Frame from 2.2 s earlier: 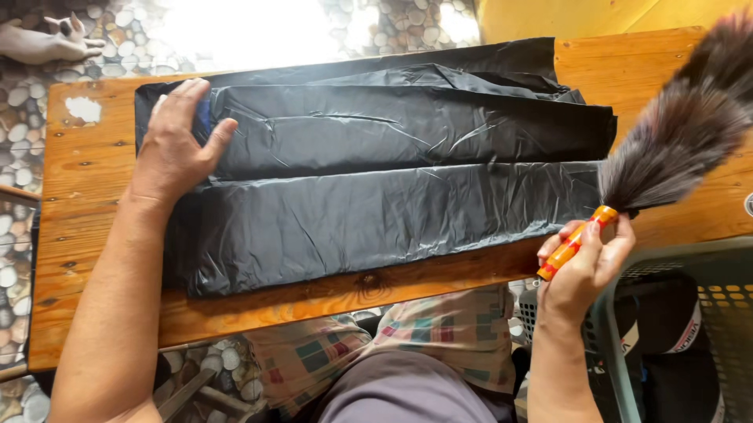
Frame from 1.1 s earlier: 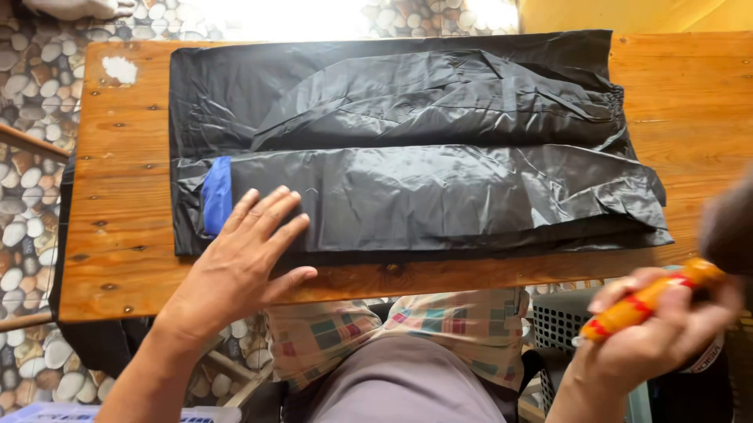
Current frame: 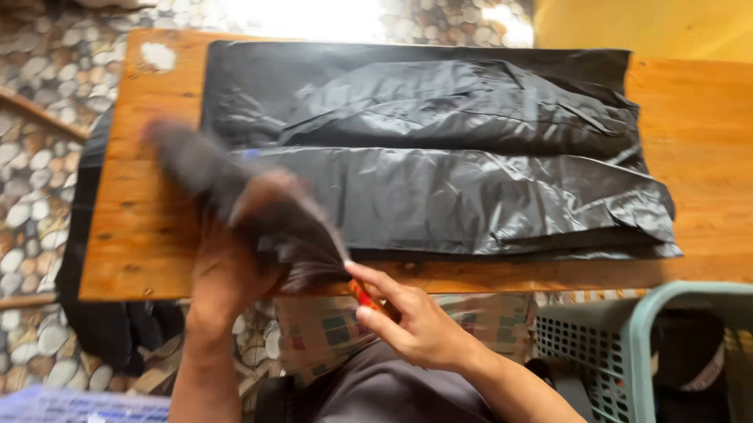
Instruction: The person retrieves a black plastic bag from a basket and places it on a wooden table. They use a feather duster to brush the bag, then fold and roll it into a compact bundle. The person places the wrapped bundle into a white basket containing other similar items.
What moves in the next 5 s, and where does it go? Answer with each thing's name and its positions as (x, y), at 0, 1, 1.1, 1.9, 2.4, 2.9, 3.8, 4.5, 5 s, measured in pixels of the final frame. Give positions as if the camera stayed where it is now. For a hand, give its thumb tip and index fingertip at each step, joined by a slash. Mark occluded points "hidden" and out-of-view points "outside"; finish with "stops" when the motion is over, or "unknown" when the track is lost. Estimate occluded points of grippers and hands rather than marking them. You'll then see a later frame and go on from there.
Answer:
black plastic raincoat: (429, 153) (429, 153) (423, 153) (441, 149) (428, 157) (427, 150) (430, 152) (423, 155) (415, 159)
feather duster with orange handle: (277, 217) (641, 168) (709, 185) outside (441, 198) (472, 183) outside (392, 202) (358, 204)
left hand: (289, 252)/(273, 190) (339, 129)/(321, 86) (360, 107)/(342, 69) (387, 198)/(390, 195) (374, 262)/(367, 223) (369, 170)/(363, 147) (395, 149)/(396, 151) (378, 252)/(376, 213) (359, 252)/(361, 226)
right hand: (364, 313)/(350, 263) (576, 251)/(595, 228) (605, 251)/(624, 239) (664, 297)/(680, 281) (450, 310)/(452, 261) (466, 296)/(477, 249) (663, 270)/(696, 260) (453, 299)/(452, 253) (421, 312)/(415, 260)

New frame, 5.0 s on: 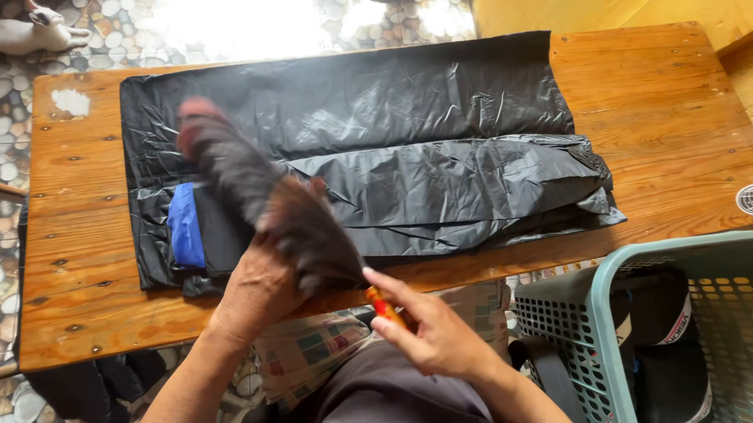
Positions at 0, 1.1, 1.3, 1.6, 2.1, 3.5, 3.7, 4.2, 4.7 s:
black plastic raincoat: (359, 165) (359, 165) (363, 166) (360, 165) (362, 158) (373, 148) (367, 147) (371, 147) (380, 147)
feather duster with orange handle: (294, 223) (675, 98) (671, 105) (671, 105) (671, 105) (671, 105) (671, 105) (671, 105) (659, 101)
left hand: (317, 267)/(315, 241) (293, 276)/(314, 225) (291, 273)/(312, 225) (283, 261)/(308, 223) (268, 256)/(296, 225) (341, 141)/(326, 99) (269, 146)/(243, 108) (188, 156)/(166, 127) (171, 154)/(154, 129)
right hand: (384, 319)/(373, 267) (649, 156)/(699, 117) (525, 257)/(532, 176) (543, 226)/(514, 188) (551, 217)/(508, 186) (346, 164)/(335, 123) (447, 120)/(451, 87) (537, 102)/(541, 82) (671, 134)/(672, 157)

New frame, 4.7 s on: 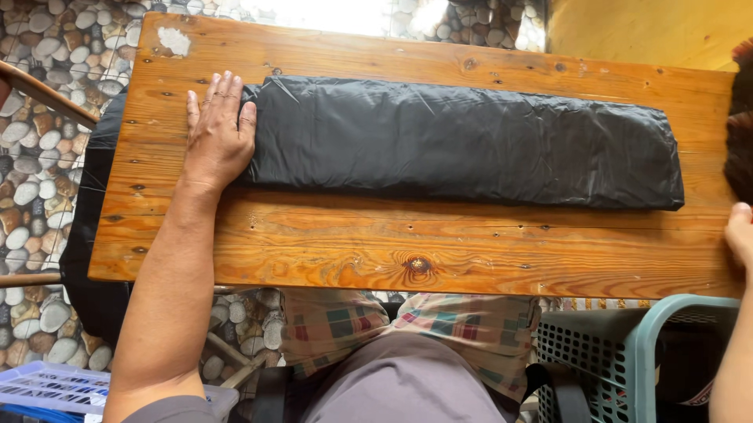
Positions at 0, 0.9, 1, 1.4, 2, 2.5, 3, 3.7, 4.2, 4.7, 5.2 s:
feather duster with orange handle: (741, 153) (307, 182) (360, 177) (645, 191) (736, 124) outside (751, 148) stops
left hand: (252, 107)/(240, 80) (200, 82)/(198, 56) (265, 109)/(263, 79) (285, 130)/(274, 108) (279, 125)/(274, 106) (308, 109)/(297, 80) (413, 139)/(401, 98) (295, 117)/(278, 81) (296, 118)/(279, 83) (295, 119)/(278, 83) (334, 119)/(319, 84)
right hand: (743, 190)/(738, 214) (355, 277)/(342, 230) (404, 275)/(398, 233) (578, 260)/(575, 263) (696, 188)/(714, 164) (704, 152)/(741, 150) (473, 135)/(484, 102) (588, 136)/(605, 112) (621, 132)/(626, 116) (415, 123)/(419, 87) (563, 133)/(565, 101)

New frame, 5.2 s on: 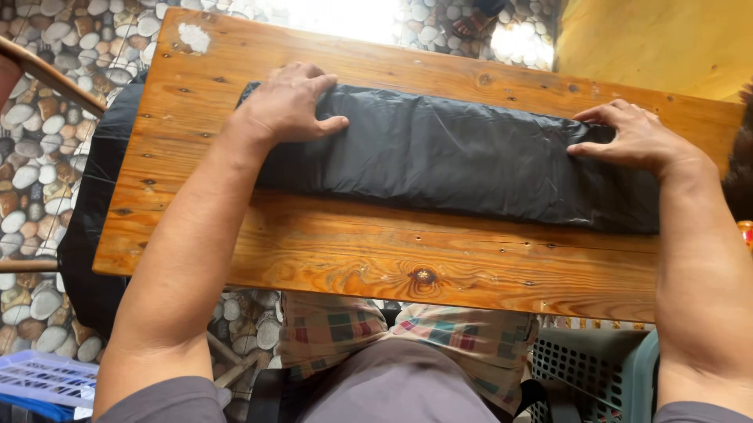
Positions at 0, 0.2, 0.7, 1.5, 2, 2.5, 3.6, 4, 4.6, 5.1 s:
black plastic raincoat: (453, 155) (457, 165) (455, 180) (514, 107) (472, 151) (465, 144) (451, 148) (461, 144) stops
feather duster with orange handle: (744, 176) (744, 176) (744, 176) (744, 176) (744, 176) (679, 139) (689, 227) (425, 189) (366, 213) (502, 154)
left hand: (347, 124)/(333, 88) (348, 131)/(336, 92) (350, 143)/(326, 104) (347, 91)/(326, 73) (341, 193)/(332, 148) (329, 187)/(319, 160) (318, 188)/(306, 159) (318, 188)/(305, 166) (302, 170)/(277, 127) (323, 190)/(317, 148)
right hand: (572, 151)/(575, 119) (571, 157)/(583, 129) (573, 166)/(590, 158) (711, 133)/(726, 129) (712, 232)/outside (648, 229)/(658, 213) (617, 287)/(636, 270) (476, 301)/(472, 257) (428, 323)/(419, 275) (523, 251)/(523, 215)

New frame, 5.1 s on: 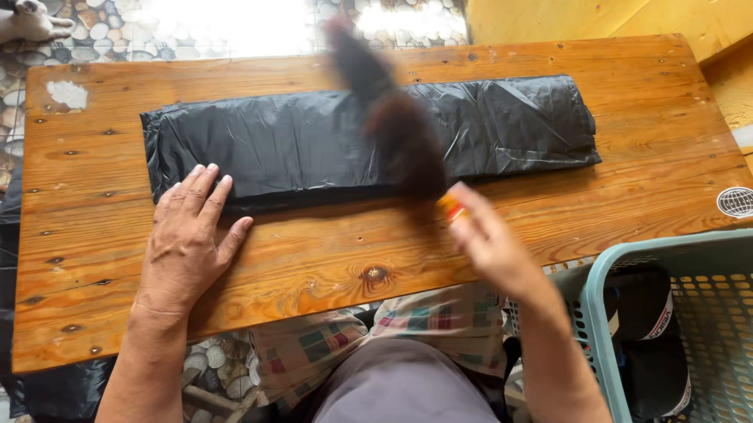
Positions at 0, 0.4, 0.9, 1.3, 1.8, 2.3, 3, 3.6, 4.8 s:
black plastic raincoat: (372, 141) (372, 141) (383, 141) (381, 136) (379, 138) (399, 157) (378, 149) (385, 147) (390, 146)
feather duster with orange handle: (404, 141) (643, 88) (629, 88) stops
left hand: (248, 219)/(228, 179) (244, 213)/(230, 185) (236, 204)/(237, 184) (234, 186)/(234, 177) (214, 166)/(217, 173) (197, 130)/(190, 136) (304, 136)/(282, 97) (220, 161)/(195, 124) (176, 165)/(118, 150)
right hand: (458, 225)/(452, 191) (642, 153)/(657, 128) (509, 166)/(515, 120) (407, 196)/(393, 140) (556, 142)/(526, 123) (571, 106)/(569, 76) (433, 125)/(430, 84) (508, 107)/(513, 82) (242, 172)/(236, 132)

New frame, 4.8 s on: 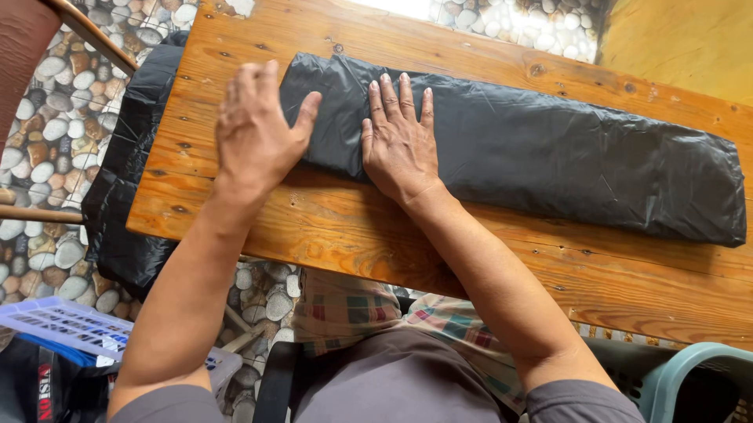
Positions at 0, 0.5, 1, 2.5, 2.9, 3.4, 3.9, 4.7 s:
black plastic raincoat: (512, 150) (523, 155) (539, 156) (569, 161) (565, 159) (567, 162) (575, 163) (603, 162)
left hand: (319, 97)/(273, 65) (304, 148)/(286, 143) (362, 151)/(326, 122) (445, 140)/(442, 95) (434, 153)/(445, 103) (431, 159)/(439, 95) (400, 141)/(377, 127) (460, 162)/(440, 98)
right hand: (364, 124)/(372, 84) (364, 124)/(373, 83) (368, 131)/(374, 86) (457, 124)/(474, 80) (402, 122)/(426, 87) (419, 110)/(429, 75) (411, 118)/(429, 78) (482, 99)/(474, 64)

